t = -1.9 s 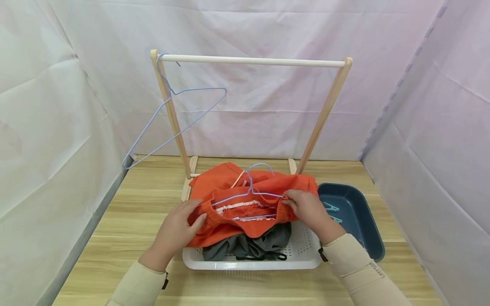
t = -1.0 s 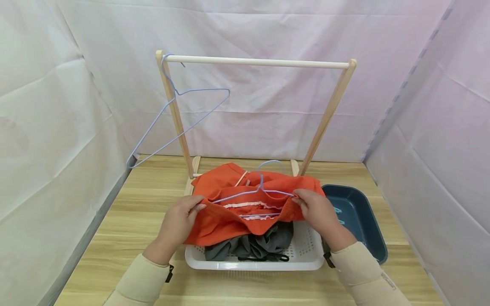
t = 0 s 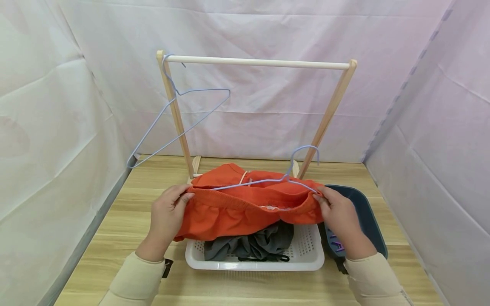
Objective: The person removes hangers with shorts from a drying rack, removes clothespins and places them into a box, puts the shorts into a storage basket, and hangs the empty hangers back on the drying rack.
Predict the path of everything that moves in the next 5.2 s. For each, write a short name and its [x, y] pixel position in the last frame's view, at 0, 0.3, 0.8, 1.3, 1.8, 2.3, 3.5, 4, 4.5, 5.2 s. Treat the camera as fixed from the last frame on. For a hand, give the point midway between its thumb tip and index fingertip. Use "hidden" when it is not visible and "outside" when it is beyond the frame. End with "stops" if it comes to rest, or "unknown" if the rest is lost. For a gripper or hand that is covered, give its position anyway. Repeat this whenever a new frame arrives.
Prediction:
light blue wire hanger: [280, 194] [286, 193] [289, 190] [292, 183] [290, 180] [287, 182] [268, 192] [267, 192] [268, 198] [266, 199]
left hand: [191, 192] [189, 192] [189, 193] [196, 201] [209, 219] [220, 242] [220, 254] [214, 212] [209, 198] [209, 200]
right hand: [316, 196] [321, 195] [324, 194] [328, 192] [329, 188] [324, 189] [307, 196] [306, 196] [305, 201] [304, 201]

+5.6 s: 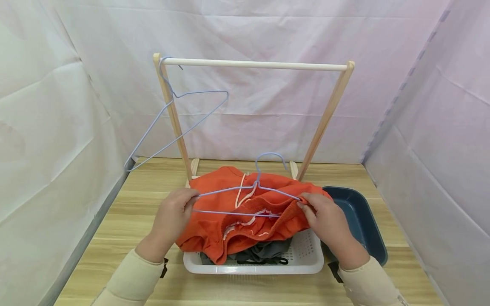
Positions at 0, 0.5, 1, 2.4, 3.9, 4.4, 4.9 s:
light blue wire hanger: [255, 200] [242, 197] [231, 197] [217, 187] [219, 185] [217, 182] [216, 179]
left hand: [198, 199] [182, 194] [169, 191] [155, 189] stops
right hand: [300, 205] [300, 207] [299, 210] [272, 230] unknown

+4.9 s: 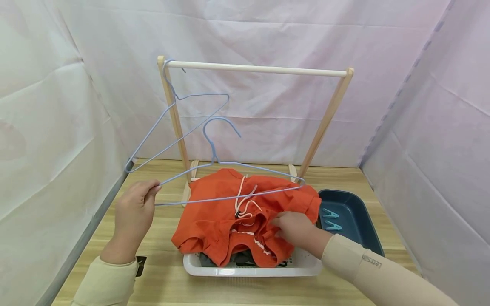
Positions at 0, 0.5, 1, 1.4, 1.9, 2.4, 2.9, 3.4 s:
light blue wire hanger: [217, 180] [215, 174] [213, 164] [213, 157] [213, 147] [215, 136] [218, 125] [223, 116]
left hand: [157, 186] [156, 183] [155, 176] [155, 168] [156, 159] [161, 149] [166, 137] [171, 129]
right hand: [273, 234] [286, 214] [308, 214] [315, 224] [316, 231] [315, 237] [313, 240] [313, 240]

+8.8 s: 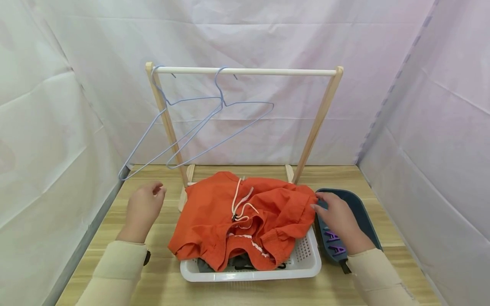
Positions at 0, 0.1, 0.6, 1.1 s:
left hand: [160, 188] [164, 189] [181, 192] [189, 194]
right hand: [315, 202] [313, 199] [305, 193] [298, 193]

